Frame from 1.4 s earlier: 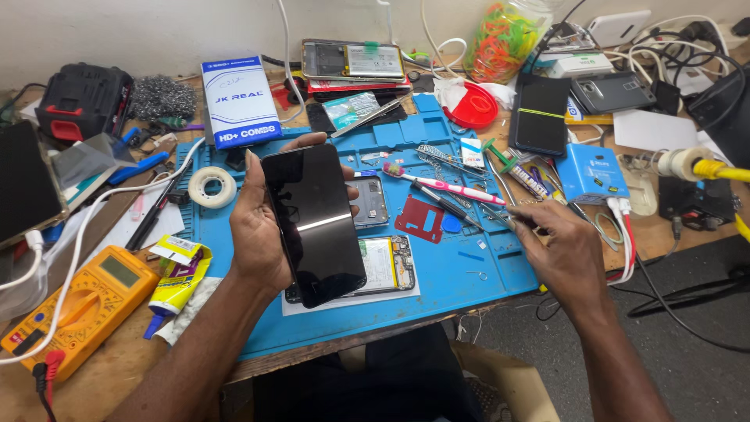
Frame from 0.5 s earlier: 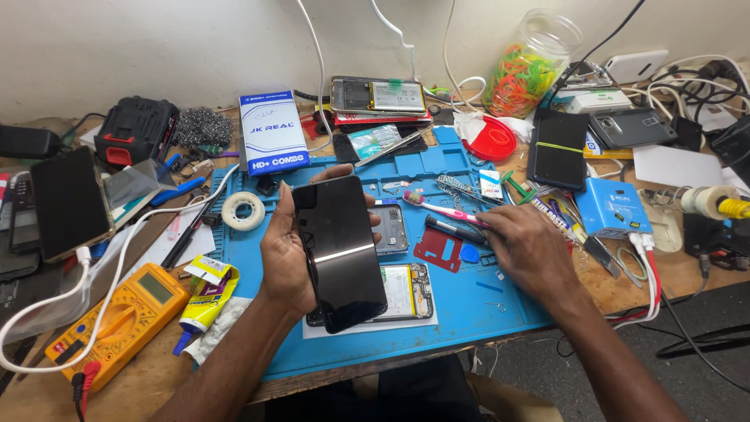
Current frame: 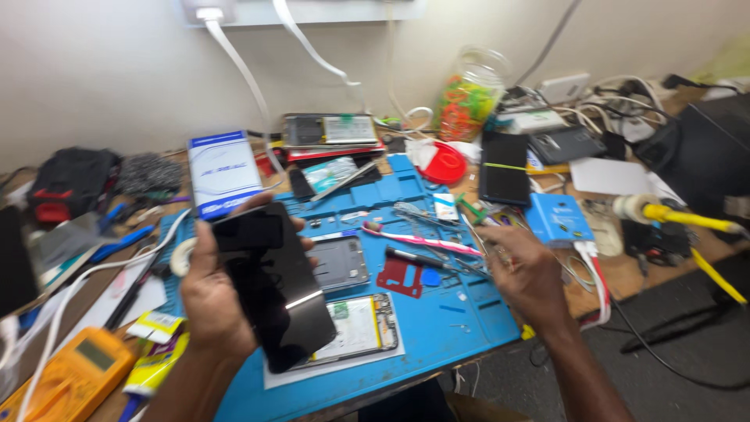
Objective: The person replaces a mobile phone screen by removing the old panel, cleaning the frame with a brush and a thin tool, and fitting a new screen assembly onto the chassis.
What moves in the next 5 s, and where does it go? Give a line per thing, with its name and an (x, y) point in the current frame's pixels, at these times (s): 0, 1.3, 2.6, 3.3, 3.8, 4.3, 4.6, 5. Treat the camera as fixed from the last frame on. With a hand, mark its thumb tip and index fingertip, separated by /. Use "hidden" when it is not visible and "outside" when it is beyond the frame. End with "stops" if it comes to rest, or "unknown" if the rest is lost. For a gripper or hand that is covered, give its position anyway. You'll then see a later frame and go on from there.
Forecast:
black phone screen panel: (273, 287) (291, 308) (344, 311) (307, 320) stops
left hand: (194, 219)/(267, 193) (223, 251)/(287, 234) (297, 238)/(363, 233) (262, 248)/(325, 253) stops
right hand: (488, 253)/(480, 229) (554, 216)/(553, 197) (550, 283)/(543, 258) (318, 245)/(308, 225) (315, 249)/(306, 227) (312, 249)/(314, 235) (309, 246)/(317, 232) (314, 248)/(320, 232)

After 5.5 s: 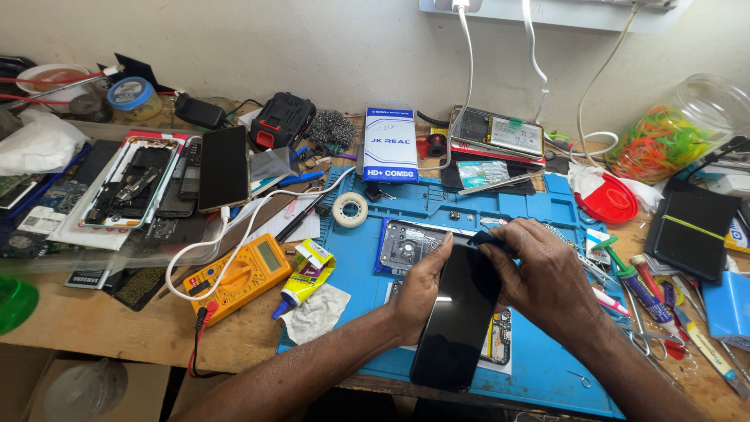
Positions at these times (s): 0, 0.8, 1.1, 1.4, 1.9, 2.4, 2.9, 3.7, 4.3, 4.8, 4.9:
black phone screen panel: (457, 318) (459, 311) (457, 311) (456, 311) (455, 309) (453, 310) (439, 276) (320, 303) (289, 396) (292, 395) (285, 383)
small dark pry card: (483, 239) (489, 234) (491, 235) (488, 237) (488, 237) (491, 236) (507, 261) (496, 326) hidden hidden hidden
phone chassis with battery on white sheet: (498, 338) (498, 338) (498, 338) (498, 338) (498, 338) (498, 338) (498, 338) (498, 338) (437, 327) stops
left hand: (443, 235)/(500, 265) (443, 231)/(503, 263) (430, 226)/(498, 254) (431, 226)/(496, 257) (431, 224)/(495, 255) (429, 225)/(494, 251) (384, 200)/(456, 208) (233, 248)/(314, 222) (199, 340)/(285, 305) (208, 347)/(290, 317) (212, 339)/(294, 309)
right hand: (485, 255)/(494, 241) (490, 245)/(495, 232) (498, 247)/(501, 234) (494, 248)/(499, 236) (492, 249)/(498, 238) (498, 248)/(501, 240) (507, 277)/(504, 272) (504, 337)/(496, 313) (457, 360)/(453, 285) (457, 367)/(454, 294) (459, 366)/(453, 292)

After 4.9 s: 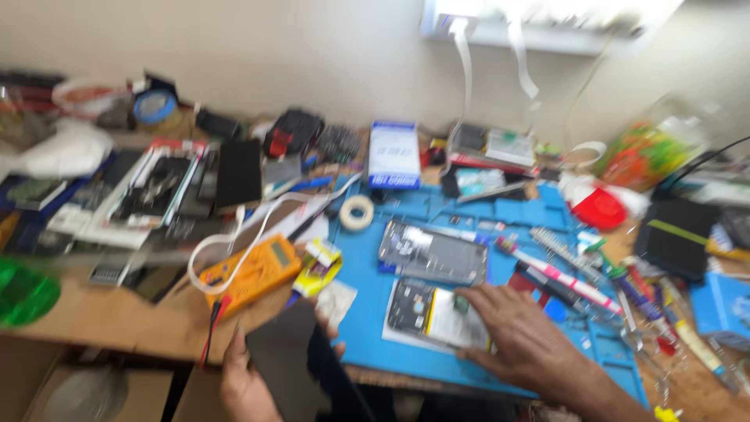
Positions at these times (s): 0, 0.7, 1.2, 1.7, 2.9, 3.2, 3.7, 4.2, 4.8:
black phone screen panel: (299, 369) (299, 359) (293, 365) (341, 360) (427, 334) (428, 337) (435, 333) stops
small dark pry card: hidden (544, 347) (544, 347) (544, 347) (545, 343) (546, 345) (522, 321) (516, 314) (513, 314)
phone chassis with battery on white sheet: (443, 316) (460, 321) (394, 143) (391, 161) stops
left hand: (233, 326)/(308, 301) (232, 329)/(306, 300) (229, 334)/(304, 305) (281, 305)/(345, 285) (394, 357)/(394, 270) (398, 361)/(388, 282) (412, 361)/(396, 286) (421, 364)/(399, 293) (421, 365)/(399, 293)
right hand: (462, 356)/(455, 288) (464, 306)/(459, 291) (398, 137)/(401, 147) (420, 180)/(429, 175) (543, 361)/(537, 331) (542, 359)/(542, 334) (525, 331)/(521, 319) (514, 322)/(514, 315) (511, 326)/(509, 312)

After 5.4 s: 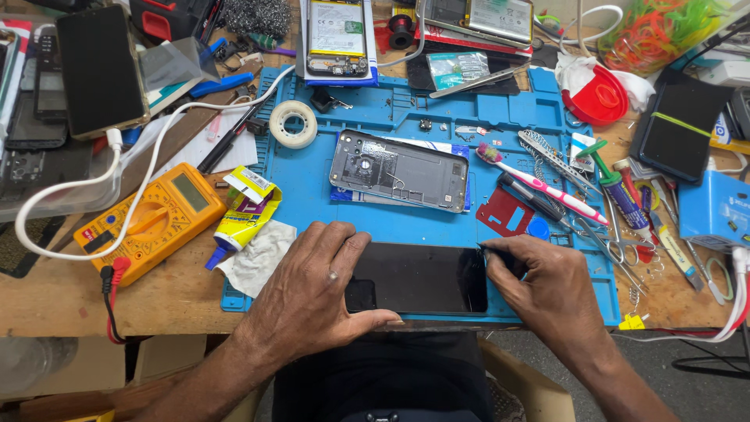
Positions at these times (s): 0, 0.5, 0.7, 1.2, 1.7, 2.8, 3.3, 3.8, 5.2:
small dark pry card: (492, 247) (497, 245) (500, 238) (482, 243) (480, 245) (449, 246) (418, 241) (423, 236) (444, 244)
right hand: (489, 258)/(487, 242) (496, 249)/(488, 243) (496, 246)/(492, 235) (483, 254)/(475, 240) (480, 255)/(473, 236) (452, 257)/(440, 238) (426, 254)/(409, 230) (439, 238)/(429, 225) (453, 257)/(454, 242)

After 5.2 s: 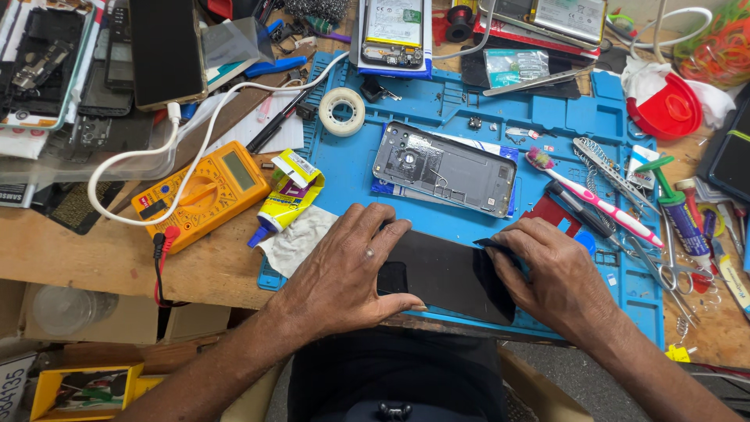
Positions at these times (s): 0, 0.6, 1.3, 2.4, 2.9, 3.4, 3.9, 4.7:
black phone screen panel: (444, 275) (442, 274) (440, 275) (445, 274) (444, 273) (442, 282) (442, 277) (505, 296)
small dark pry card: (489, 243) (485, 240) (460, 235) (496, 237) (486, 238) (538, 268) (551, 313) (510, 273)
left hand: (419, 310)/(403, 222) (418, 309)/(402, 222) (417, 306)/(402, 223) (413, 307)/(401, 221) (414, 307)/(402, 218) (406, 313)/(410, 230) (411, 317)/(407, 232) (450, 412)/(452, 371)
right hand: (493, 257)/(496, 241) (489, 256)/(490, 240) (466, 250)/(469, 234) (501, 249)/(503, 241) (497, 252)/(496, 241) (537, 277)/(537, 264) (548, 320)/(539, 309) (448, 262)/(438, 248)

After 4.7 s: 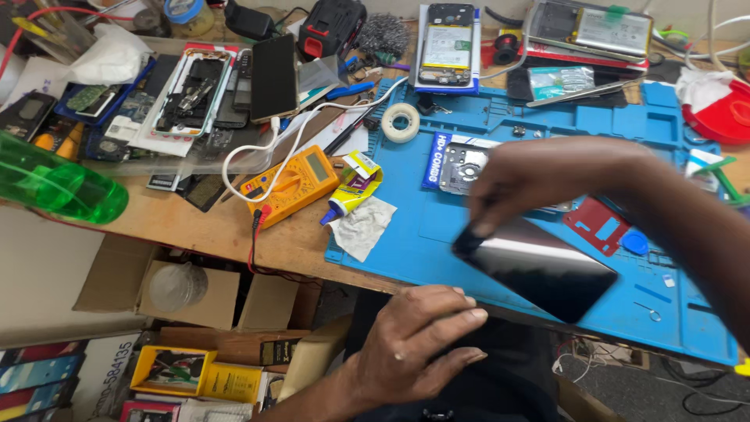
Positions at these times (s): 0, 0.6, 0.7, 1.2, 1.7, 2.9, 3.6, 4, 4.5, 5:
black phone screen panel: (536, 267) (482, 253) (482, 254) (483, 245) (480, 242) (475, 241) (473, 245) (476, 248) (477, 248) (484, 249)
small dark pry card: (544, 253) (511, 222) (504, 223) (495, 218) (494, 217) (481, 217) (462, 208) (465, 211) (470, 212) (510, 219)
left hand: (480, 357)/(480, 310) (448, 283)/(443, 200) (448, 282)/(443, 195) (445, 274)/(440, 191) (445, 271)/(440, 190) (444, 269)/(438, 190) (442, 272)/(438, 191) (442, 273)/(439, 194) stops
right hand: (482, 234)/(476, 227) (519, 234)/(515, 220) (511, 233)/(511, 222) (503, 232)/(506, 218) (496, 228)/(503, 217) (490, 227)/(492, 218) (467, 219)/(470, 211) (473, 221)/(475, 217) (476, 222)/(477, 216) (504, 233)/(507, 222)

